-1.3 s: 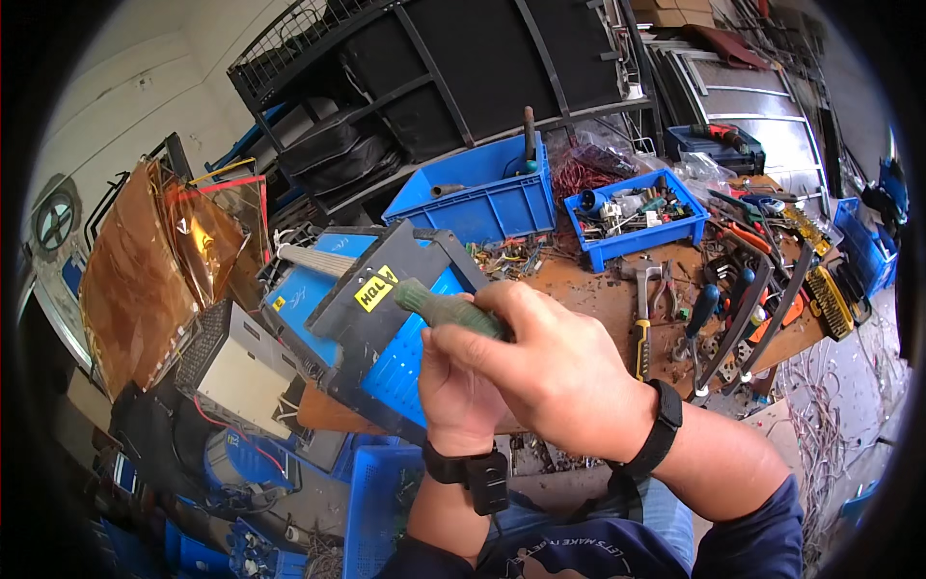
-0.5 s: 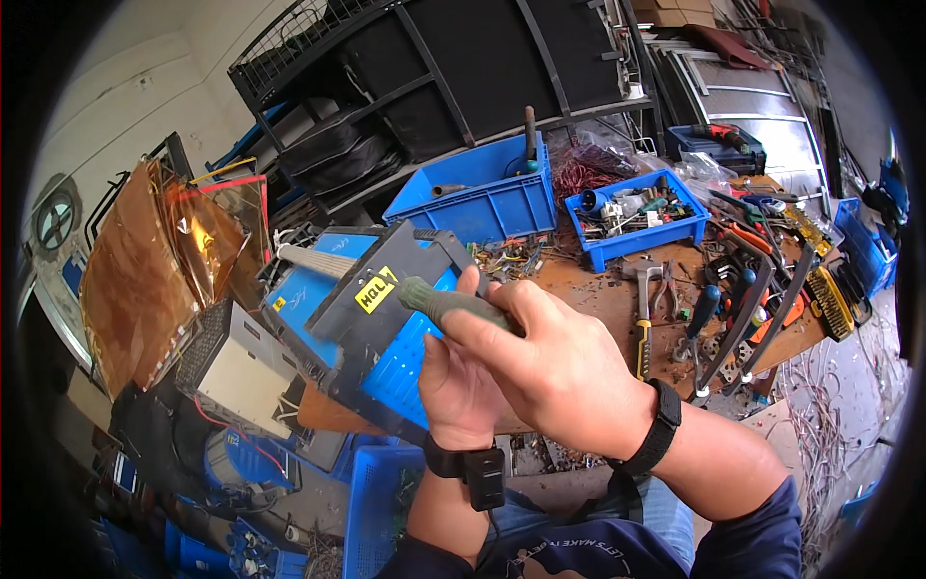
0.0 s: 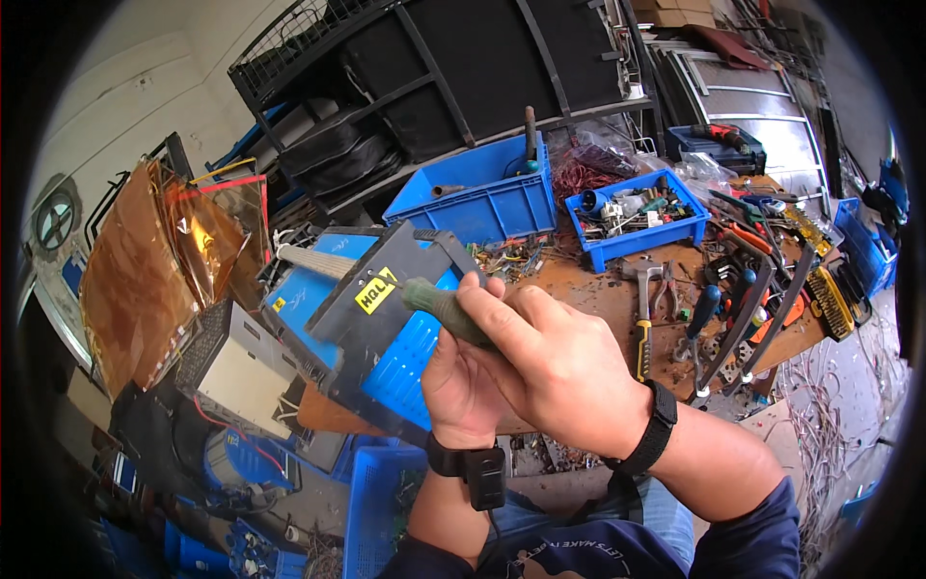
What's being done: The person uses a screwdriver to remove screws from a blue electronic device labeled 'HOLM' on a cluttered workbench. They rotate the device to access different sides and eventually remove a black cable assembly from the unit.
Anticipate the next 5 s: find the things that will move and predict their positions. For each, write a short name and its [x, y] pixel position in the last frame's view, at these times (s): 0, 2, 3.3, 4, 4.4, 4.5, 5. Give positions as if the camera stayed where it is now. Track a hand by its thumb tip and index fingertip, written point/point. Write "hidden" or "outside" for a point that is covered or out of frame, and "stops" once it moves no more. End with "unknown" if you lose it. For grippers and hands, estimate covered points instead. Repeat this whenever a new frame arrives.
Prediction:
green-handled screwdriver: [444, 305] [444, 310] [439, 335] [441, 335] [438, 340] [444, 337] [450, 335]
right hand: [485, 355]/[469, 288] [491, 356]/[485, 301] [484, 389]/[473, 331] [478, 388]/[464, 331] [480, 399]/[462, 342] [489, 385]/[487, 333] [487, 383]/[490, 320]

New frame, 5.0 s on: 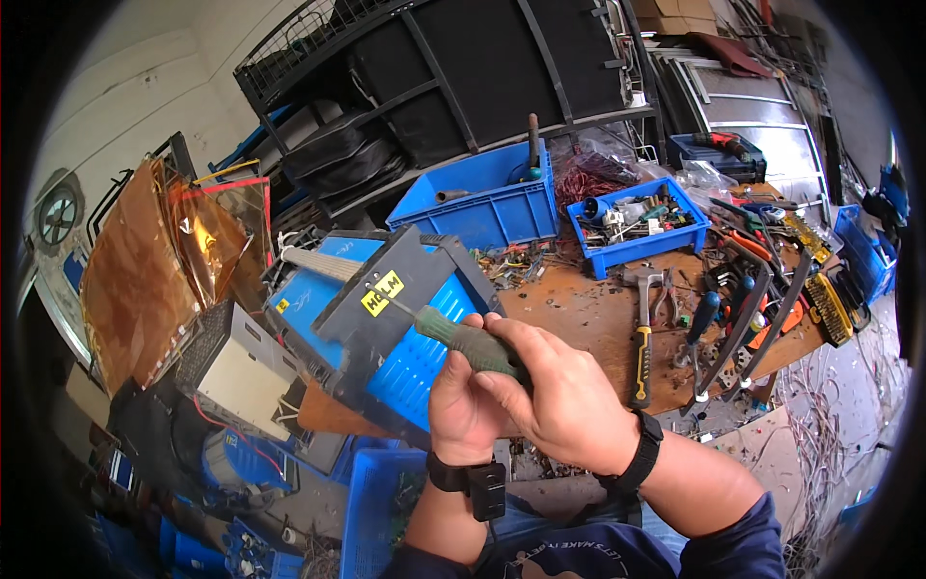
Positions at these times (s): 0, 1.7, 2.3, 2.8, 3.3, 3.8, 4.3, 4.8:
green-handled screwdriver: [459, 337] [539, 359] [581, 382] [587, 393] [584, 396] [584, 398] [570, 381] [484, 324]
left hand: [445, 358]/[476, 316] [366, 309]/[364, 291] [354, 303]/[353, 290] [357, 301]/[353, 287] [357, 301]/[355, 289] [359, 292]/[357, 291] [369, 311]/[363, 288] [446, 333]/[463, 316]
right hand: [494, 384]/[498, 323] [580, 404]/[587, 355] [609, 425]/[619, 378] [616, 434]/[626, 386] [613, 436]/[622, 389] [615, 435]/[620, 392] [598, 421]/[605, 374] [523, 358]/[526, 311]

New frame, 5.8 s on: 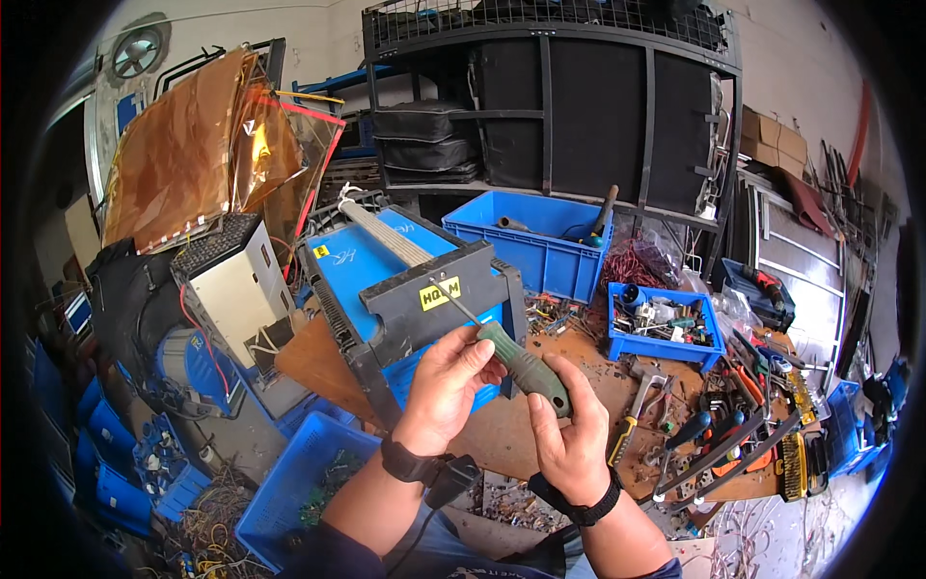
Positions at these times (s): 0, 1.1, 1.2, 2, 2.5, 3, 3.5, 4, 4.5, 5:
green-handled screwdriver: [509, 352] [496, 354] [495, 353] [483, 356] [481, 364] [478, 365] [493, 363] [554, 394] [569, 417] [562, 425]
left hand: [486, 340]/[498, 329] [472, 351]/[515, 346] [472, 350]/[516, 346] [459, 362]/[499, 355] [444, 368]/[494, 360] [446, 365]/[493, 364] [475, 360]/[526, 346] [441, 294]/[447, 284] [423, 288]/[419, 283] [415, 291]/[409, 286]
right hand: [533, 398]/[550, 360] [516, 414]/[528, 364] [518, 409]/[522, 366] [504, 426]/[498, 374] [497, 436]/[486, 386] [497, 438]/[482, 387] [505, 422]/[528, 369] [566, 441]/[591, 404] [577, 464]/[602, 426] [569, 473]/[594, 433]

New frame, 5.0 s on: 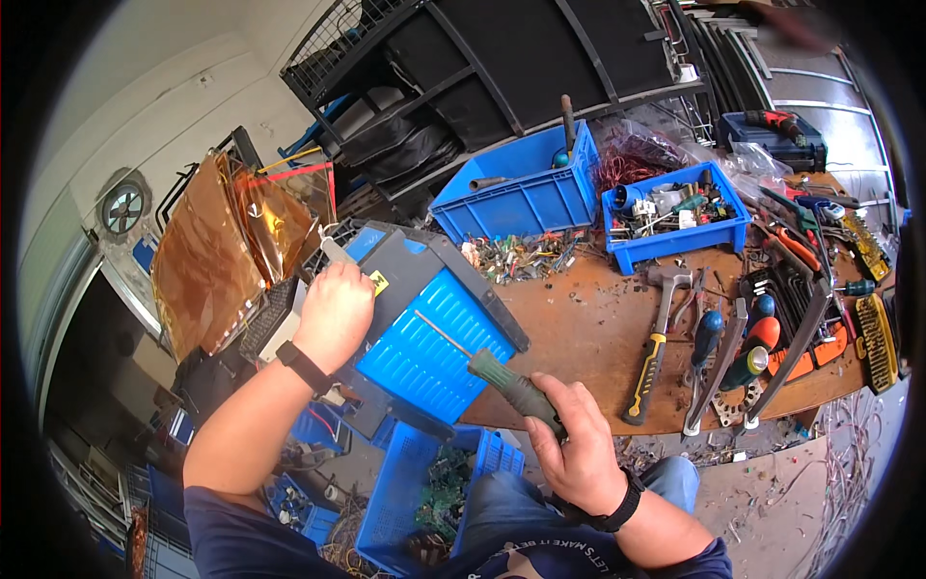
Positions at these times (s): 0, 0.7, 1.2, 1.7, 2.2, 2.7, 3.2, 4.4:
green-handled screwdriver: [501, 376] [508, 385] [504, 391] [551, 388] [594, 379] [507, 356] [444, 307] [435, 313]
left hand: [359, 297]/[355, 294] [361, 299]/[355, 290] [329, 314]/[328, 309] [495, 416]/[503, 414] [545, 358]/[550, 347] [471, 362]/[499, 345] [417, 298]/[446, 288] [411, 310]/[442, 288]
right hand: [530, 426]/[541, 378] [537, 433]/[548, 385] [537, 436]/[543, 391] [579, 437]/[593, 394] [616, 428]/[632, 390] [538, 394]/[545, 356] [468, 338]/[470, 294] [458, 353]/[447, 312]

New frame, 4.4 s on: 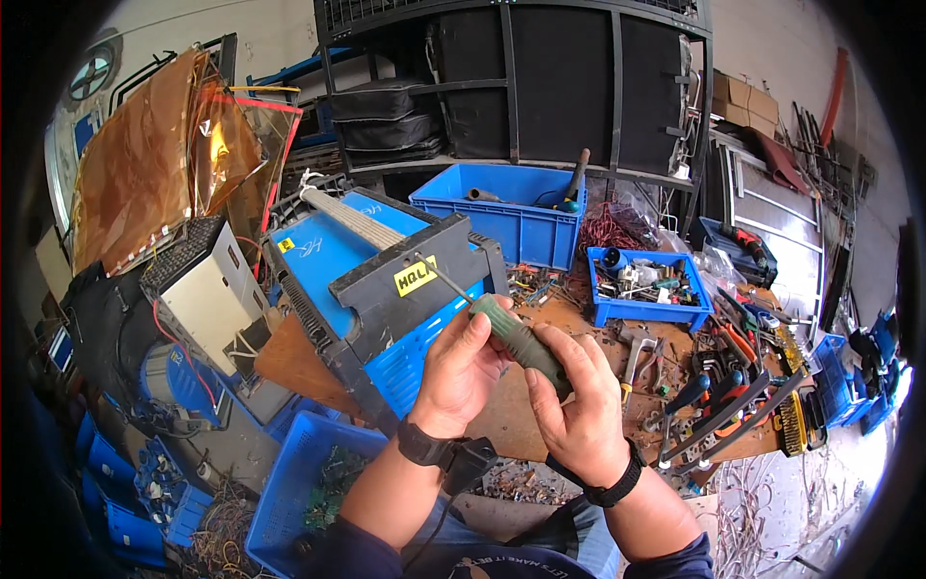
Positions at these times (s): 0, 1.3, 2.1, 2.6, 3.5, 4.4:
green-handled screwdriver: [509, 327] [499, 324] [492, 332] [491, 328] [494, 324] [489, 332]
left hand: [474, 315]/[503, 299] [476, 326]/[518, 317] [472, 319]/[509, 327] [459, 322]/[509, 317] [462, 347]/[523, 324] [444, 352]/[511, 314]
right hand: [537, 375]/[545, 331] [529, 380]/[523, 331] [513, 375]/[527, 334] [510, 392]/[540, 325] [524, 404]/[520, 352] [526, 411]/[502, 369]

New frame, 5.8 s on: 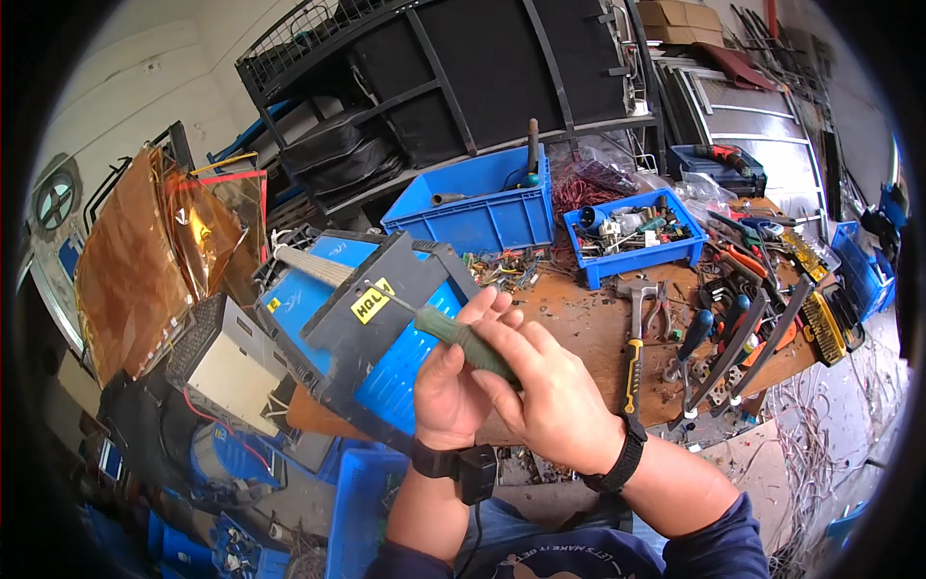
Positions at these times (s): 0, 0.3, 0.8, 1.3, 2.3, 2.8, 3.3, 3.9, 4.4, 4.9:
green-handled screwdriver: [453, 333] [439, 341] [442, 336] [450, 340] [522, 354] [521, 372] [509, 378] [485, 338] [463, 333] [462, 329]
left hand: [446, 343]/[492, 297] [404, 349]/[460, 314] [403, 342]/[464, 315] [423, 338]/[476, 298] [352, 303]/[359, 287] [349, 306]/[354, 281] [348, 312]/[353, 283] [338, 309]/[343, 278] [402, 329]/[394, 319] [408, 307]/[412, 291]
right hand: [489, 378]/[483, 330] [481, 401]/[441, 373] [483, 402]/[444, 356] [476, 387]/[479, 328] [549, 390]/[556, 350] [547, 405]/[552, 365] [536, 411]/[541, 370] [510, 371]/[514, 330] [491, 364]/[493, 323] [493, 362]/[493, 317]

